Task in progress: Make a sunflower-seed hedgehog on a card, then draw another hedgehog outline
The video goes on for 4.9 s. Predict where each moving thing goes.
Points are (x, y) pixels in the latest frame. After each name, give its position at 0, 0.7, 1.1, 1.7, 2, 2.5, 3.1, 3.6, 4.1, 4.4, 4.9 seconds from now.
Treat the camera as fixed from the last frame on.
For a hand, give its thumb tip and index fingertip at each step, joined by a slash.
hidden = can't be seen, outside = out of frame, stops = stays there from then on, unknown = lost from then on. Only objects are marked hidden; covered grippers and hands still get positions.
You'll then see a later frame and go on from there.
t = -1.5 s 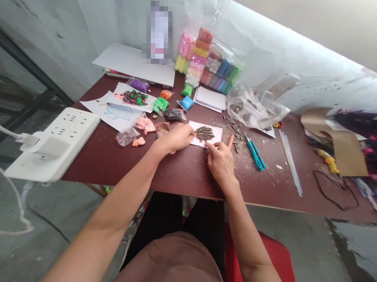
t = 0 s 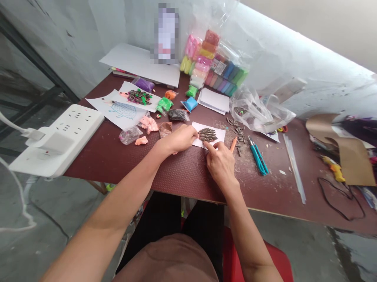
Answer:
left hand: (196, 136)/(197, 141) (195, 120)/(198, 126) (188, 121)/(193, 119) (198, 121)/(199, 119) (214, 126)/(202, 134) (220, 133)/(207, 146) (197, 123)/(200, 127) (193, 120)/(197, 123) (184, 107)/(188, 109) (182, 102)/(185, 104) (166, 98)/(172, 99)
right hand: (211, 150)/(203, 142) (214, 152)/(207, 144) (222, 152)/(217, 154) (220, 151)/(215, 147) (208, 136)/(208, 140) (206, 136)/(210, 141) (199, 144)/(196, 149) (185, 140)/(188, 148) (184, 145)/(178, 144) (189, 140)/(189, 141) (176, 141)/(176, 145)

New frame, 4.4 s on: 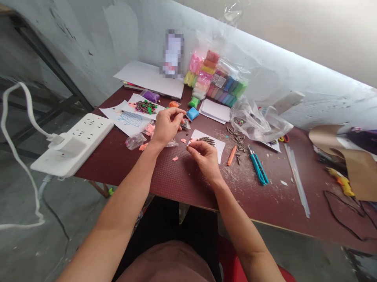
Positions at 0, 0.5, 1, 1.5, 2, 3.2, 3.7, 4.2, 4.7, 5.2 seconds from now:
bag of brown clay: (171, 142) (171, 142) (175, 142) (177, 142) (177, 140) (179, 137) (178, 138) (180, 138) (180, 141) hidden
left hand: (183, 112)/(186, 115) (169, 109)/(174, 109) (171, 141)/(173, 141) (172, 136)/(176, 139) (178, 146)/(186, 137) (174, 137)/(174, 143) (174, 140)/(174, 145) (175, 141)/(176, 146) (175, 139)/(181, 138) (175, 144)/(176, 145)
right hand: (188, 147)/(188, 148) (176, 148)/(176, 151) (178, 150)/(178, 152) (179, 147)/(176, 145) (178, 138)/(181, 148) (178, 138)/(184, 147) (182, 141)/(179, 137) (183, 143)/(177, 140) (181, 144)/(179, 143) (206, 138)/(203, 139)

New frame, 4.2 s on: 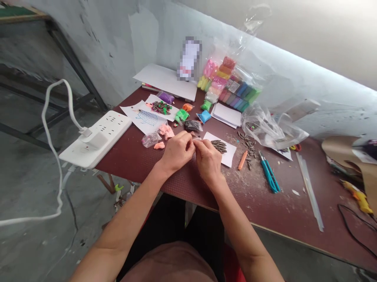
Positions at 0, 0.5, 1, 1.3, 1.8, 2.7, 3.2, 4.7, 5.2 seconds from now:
bag of bright green clay: (181, 116) (181, 116) (181, 116) (181, 116) (181, 116) (211, 138) (212, 134) (206, 130) (205, 130)
bag of brown clay: (195, 139) (194, 143) hidden hidden hidden (189, 147) stops
left hand: (189, 142)/(190, 148) (189, 140)/(195, 140) (188, 145)/(188, 146) (193, 144)/(193, 148) (195, 135)/(194, 137) (219, 123)/(213, 128) (216, 125)/(212, 128) (215, 138)/(207, 131) (215, 132)/(208, 130)
right hand: (196, 145)/(190, 142) (194, 146)/(191, 145) (219, 142)/(215, 142) (220, 139)/(215, 140) (190, 115)/(191, 120) (215, 128)/(215, 131) (220, 131)/(218, 136) (211, 138)/(212, 138) (210, 138)/(209, 136)

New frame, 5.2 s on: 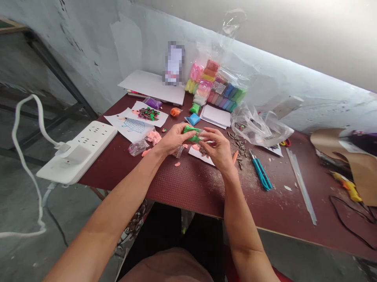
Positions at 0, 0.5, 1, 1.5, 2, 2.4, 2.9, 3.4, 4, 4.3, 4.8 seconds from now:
bag of bright green clay: (191, 134) (190, 131) (190, 136) (186, 132) (186, 131) (190, 138) (193, 144) stops
left hand: (201, 135)/(196, 133) (200, 136)/(196, 129) (202, 140)/(200, 136) (197, 140)/(197, 134) (198, 137)/(198, 131) (195, 144)/(198, 138) (192, 149)/(198, 141) stops
right hand: (198, 141)/(197, 139) (199, 139)/(197, 139) (200, 140)/(199, 142) (208, 137)/(206, 138) (218, 136)/(218, 140) (216, 139)/(217, 140) (218, 141)/(217, 144) (216, 142)/(214, 144) (213, 142)/(212, 142) stops

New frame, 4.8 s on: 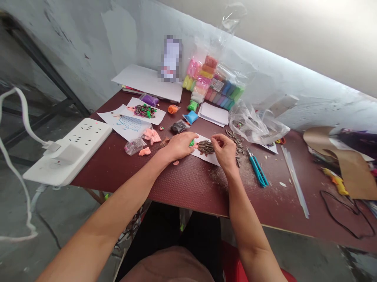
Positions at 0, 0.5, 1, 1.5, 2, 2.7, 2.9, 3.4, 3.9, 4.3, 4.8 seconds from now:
bag of bright green clay: (192, 143) (191, 142) (190, 142) (189, 141) (190, 141) (190, 141) (190, 141) (190, 141) (190, 141) (193, 135) (194, 137)
left hand: (191, 147)/(198, 137) (192, 146)/(197, 137) (191, 147)/(197, 137) (191, 147)/(197, 137) (191, 148)/(197, 137) (191, 148)/(197, 137) (191, 148)/(197, 137) (192, 147)/(197, 137) (194, 145)/(198, 135) (194, 140)/(203, 128) (196, 140)/(203, 132)
right hand: (212, 139)/(209, 140) (211, 140)/(209, 141) (213, 140)/(211, 140) (211, 141)/(209, 141) (210, 141)/(208, 141) (210, 141)/(207, 141) (209, 141)/(206, 141) (209, 140)/(206, 141) (214, 139)/(210, 138) (202, 140)/(202, 142) (203, 141)/(200, 138)

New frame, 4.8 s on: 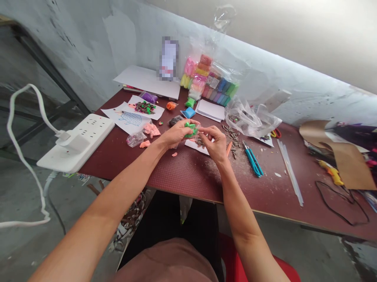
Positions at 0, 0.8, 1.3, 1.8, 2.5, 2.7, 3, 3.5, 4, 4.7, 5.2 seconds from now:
bag of bright green clay: (191, 130) (191, 129) (186, 127) (186, 133) (184, 129) (184, 130) (186, 131) (189, 135) (191, 140) stops
left hand: (193, 133)/(200, 125) (194, 136)/(201, 128) (195, 133)/(198, 129) (203, 135)/(200, 142) (202, 132)/(196, 134) (203, 131)/(195, 135) (203, 133)/(195, 140) (193, 139)/(195, 140) (191, 142)/(192, 142) stops
right hand: (200, 133)/(197, 131) (196, 138)/(198, 140) (213, 126)/(214, 131) (198, 134)/(201, 137) (199, 134)/(195, 131) (198, 134)/(196, 130) (196, 134)/(199, 137) (211, 137)/(210, 138) (207, 136)/(206, 138) stops

